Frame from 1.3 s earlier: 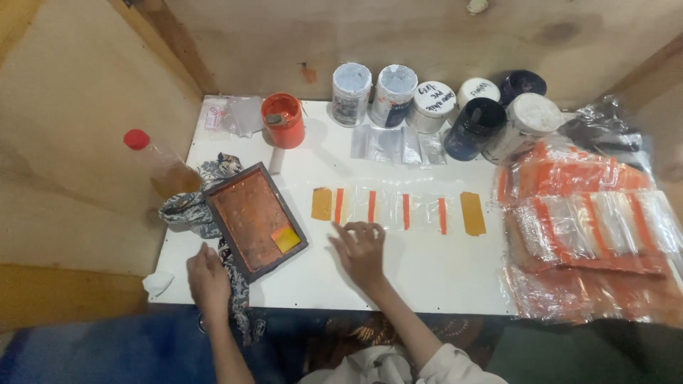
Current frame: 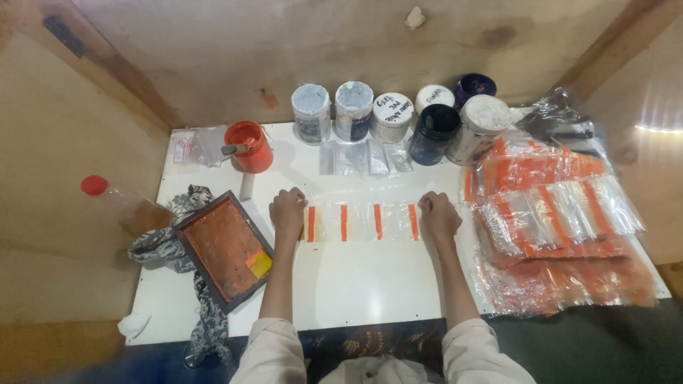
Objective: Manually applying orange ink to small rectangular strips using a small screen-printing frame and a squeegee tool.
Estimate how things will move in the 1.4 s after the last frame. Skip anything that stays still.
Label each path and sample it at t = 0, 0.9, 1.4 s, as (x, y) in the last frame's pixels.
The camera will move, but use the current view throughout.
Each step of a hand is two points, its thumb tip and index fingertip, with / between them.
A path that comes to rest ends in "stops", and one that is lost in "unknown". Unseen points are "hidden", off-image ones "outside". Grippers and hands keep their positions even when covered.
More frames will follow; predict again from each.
clear plastic strip with orange stripes: (363, 222) (547, 206) (567, 206)
left hand: (303, 202)/(301, 200) (444, 186)/(440, 187) (488, 202)/(484, 203)
right hand: (423, 204)/(422, 203) outside (662, 187)/(658, 182)

